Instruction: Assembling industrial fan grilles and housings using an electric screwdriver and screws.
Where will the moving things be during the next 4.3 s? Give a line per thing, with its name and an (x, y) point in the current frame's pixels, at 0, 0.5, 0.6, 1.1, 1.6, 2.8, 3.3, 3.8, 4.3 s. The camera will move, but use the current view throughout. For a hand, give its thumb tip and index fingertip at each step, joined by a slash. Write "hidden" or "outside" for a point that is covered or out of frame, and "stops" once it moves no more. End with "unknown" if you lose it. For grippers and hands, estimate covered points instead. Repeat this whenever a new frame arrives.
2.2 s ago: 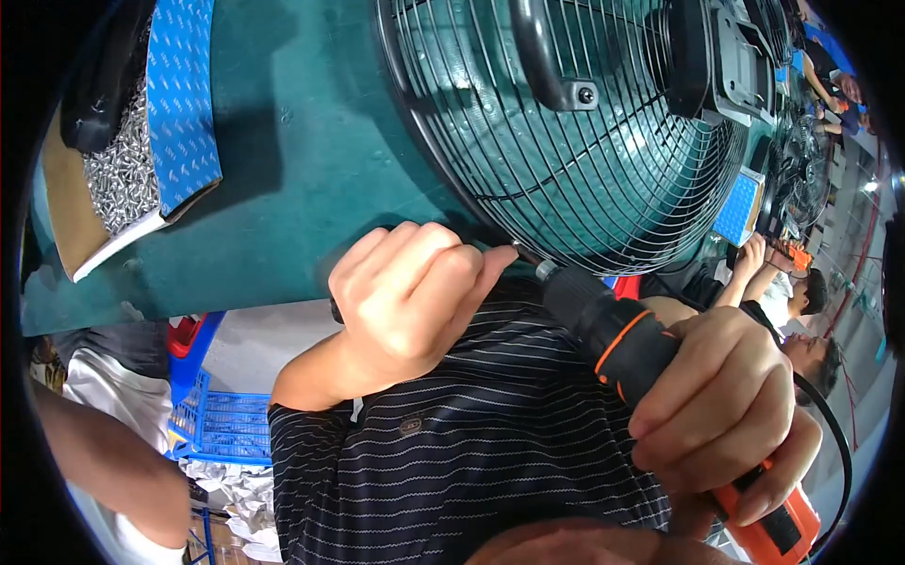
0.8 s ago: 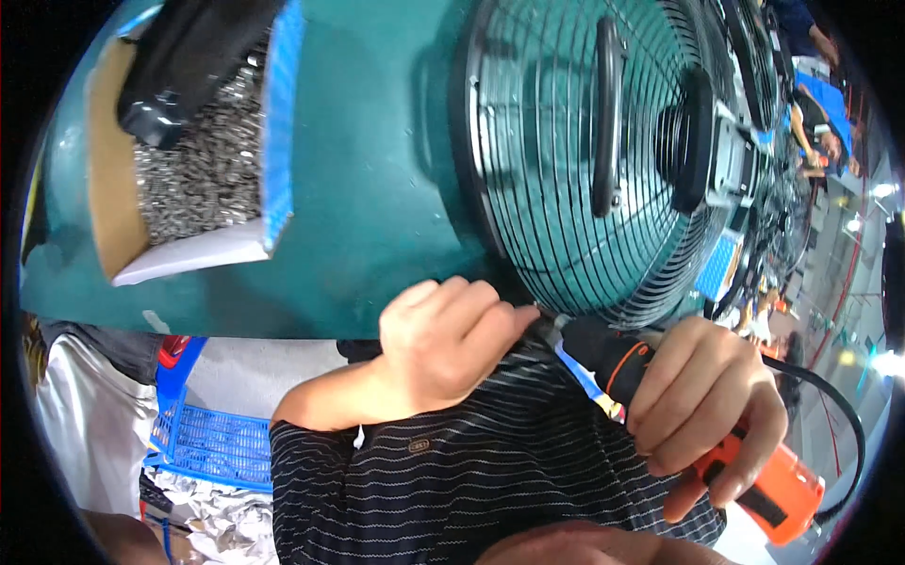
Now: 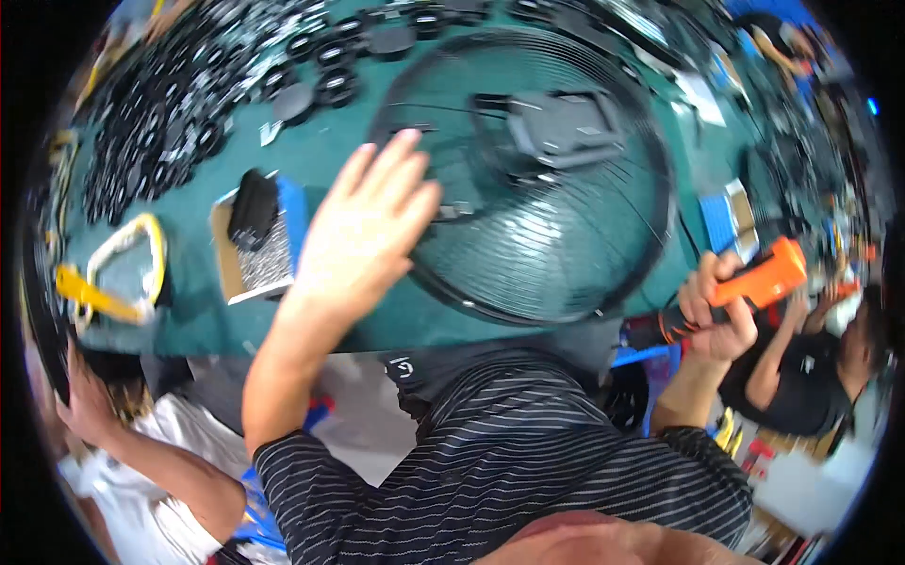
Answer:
orange and black electric screwdriver: (714, 299) (730, 331) (730, 329) (739, 291) (740, 296) (699, 391) (706, 380) (672, 380) (658, 361)
round black fan grille with handle: (520, 172) (512, 185) (512, 183) (507, 237) stops
small silver screw: hidden hidden hidden hidden hidden (554, 386) (568, 374) hidden hidden
left hand: (400, 263)/(427, 190) (541, 333)/(537, 296) (577, 335)/(584, 293) (258, 248)/(254, 235) (255, 251)/(252, 240) (549, 396)/(557, 381) (559, 385)/(565, 369) (550, 343)/(537, 354) (552, 345)/(536, 355)
right hand: (745, 307)/(724, 269) (738, 327)/(733, 302) (742, 326)/(737, 298) (742, 273)/(748, 245) (744, 281)/(749, 254) (770, 425)/(772, 367) (759, 416)/(764, 358) (683, 464)/(714, 388) (662, 441)/(689, 349)

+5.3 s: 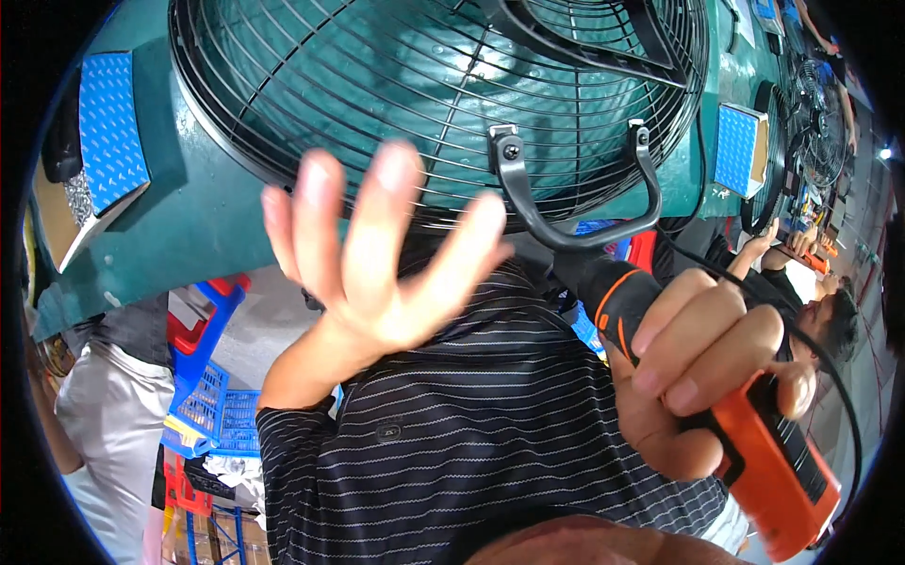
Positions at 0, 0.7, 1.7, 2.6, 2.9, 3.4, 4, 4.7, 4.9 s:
orange and black electric screwdriver: (696, 374) (696, 375) (706, 374) (730, 385) (753, 399) (752, 396) (728, 252) (688, 233) (664, 220)
left hand: (502, 246)/(484, 200) (502, 236)/(468, 153) (505, 239)/(469, 155) (476, 212)/(452, 137) (481, 219)/(451, 133) (480, 223)/(450, 140) (468, 245)/(511, 206) (452, 238)/(464, 222) (443, 232)/(457, 216)
right hand: (673, 503)/(809, 386) (697, 466)/(796, 371) (686, 491)/(798, 396) (768, 416)/(723, 332) (661, 393)/(735, 330) (733, 418)/(780, 357) (706, 250)/(709, 214) (716, 240)/(683, 204) (694, 225)/(642, 193)

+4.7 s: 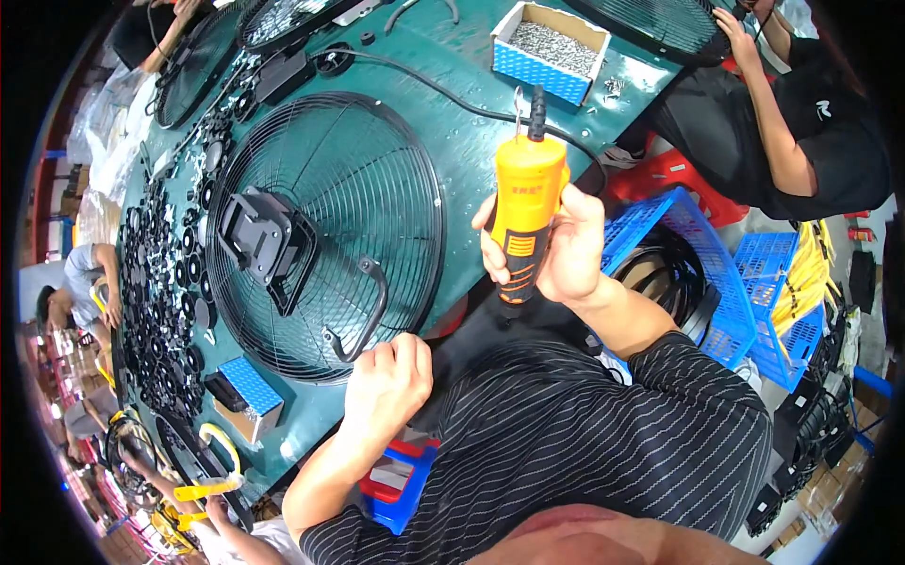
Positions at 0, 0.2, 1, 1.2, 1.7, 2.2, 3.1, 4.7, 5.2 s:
orange and black electric screwdriver: (525, 215) (500, 232) (551, 231) (537, 224) (509, 242) (510, 243) (502, 242) (490, 342) (472, 336)
small silver screw: hidden hidden hidden hidden hidden hidden hidden (431, 367) (454, 371)
left hand: (408, 361)/(405, 350) (401, 361)/(400, 350) (394, 381)/(395, 357) (393, 378)/(397, 345) (394, 366)/(393, 348) (440, 218)/(455, 183) (506, 58)/(507, 60) (423, 377)/(424, 365) (450, 382)/(449, 373)
right hand: (573, 171)/(484, 212) (536, 196)/(462, 242) (583, 195)/(503, 238) (579, 191)/(501, 226) (530, 210)/(473, 247) (525, 214)/(472, 246) (517, 220)/(475, 254) (555, 368)/(483, 297) (531, 360)/(469, 288)

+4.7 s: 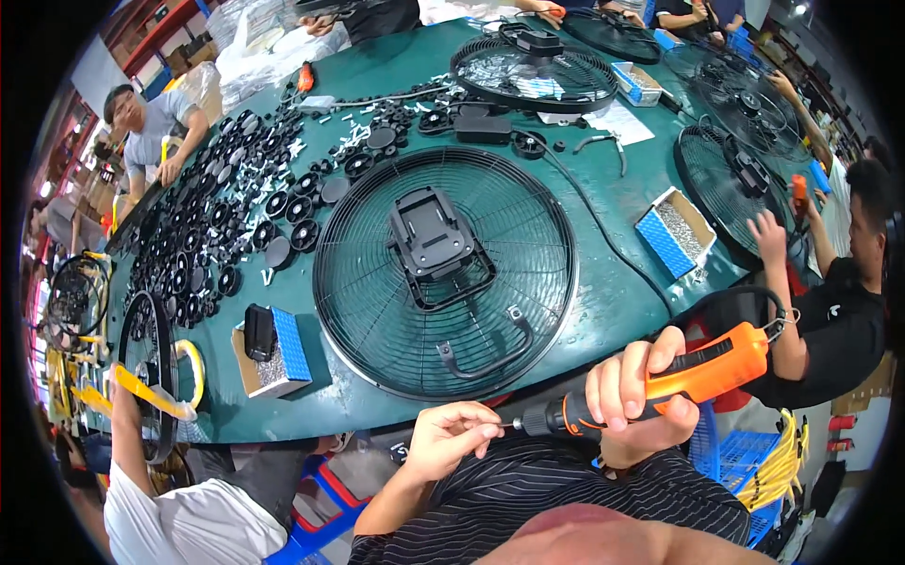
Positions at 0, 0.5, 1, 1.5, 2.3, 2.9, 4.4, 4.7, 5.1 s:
orange and black electric screwdriver: (651, 387) (621, 389) (556, 417) (547, 397) (506, 388) (501, 388) (517, 390) (482, 410) (476, 413)
small silver screw: (501, 425) (513, 437) (482, 393) hidden hidden hidden hidden hidden hidden
left hand: (488, 431)/(496, 421) (504, 445)/(507, 437) (501, 410)/(470, 434) (502, 406)/(480, 429) (501, 409)/(480, 432) (498, 413)/(474, 437) (329, 401)/(320, 401) (414, 448)/(411, 452) (415, 450)/(414, 449)
right hand: (683, 406)/(659, 359) (670, 401)/(642, 356) (581, 481)/(569, 408) (552, 466)/(543, 386) (506, 436)/(483, 361) (506, 454)/(471, 372) (568, 398)/(548, 337) (536, 429)/(508, 353) (516, 431)/(497, 359)

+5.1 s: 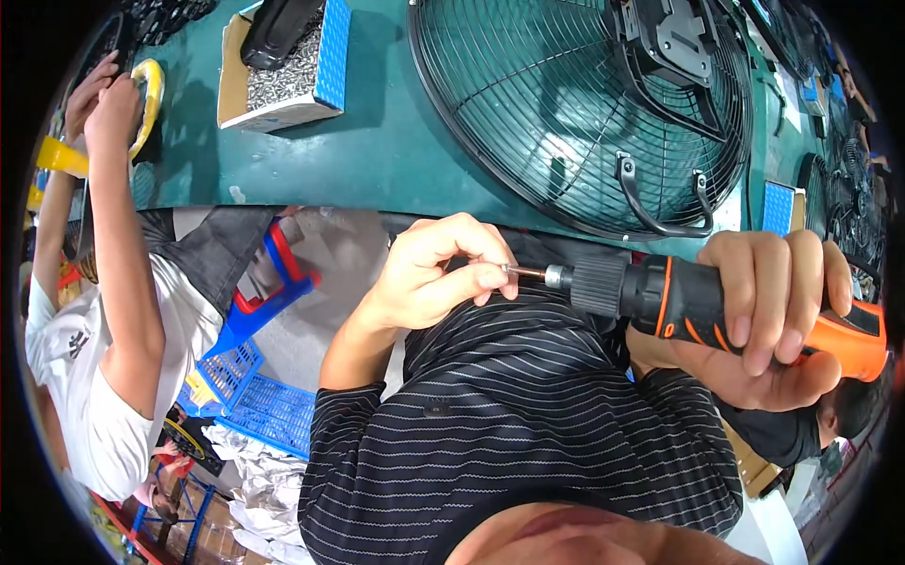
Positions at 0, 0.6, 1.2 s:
orange and black electric screwdriver: (724, 308) (713, 261) (652, 218)
small silver screw: (505, 268) (513, 271) (472, 143)
left hand: (500, 271)/(497, 269) (505, 278)/(503, 272) (488, 190)/(448, 192)
right hand: (815, 397)/(837, 303) (820, 322)/(817, 222) (729, 385)/(785, 228)

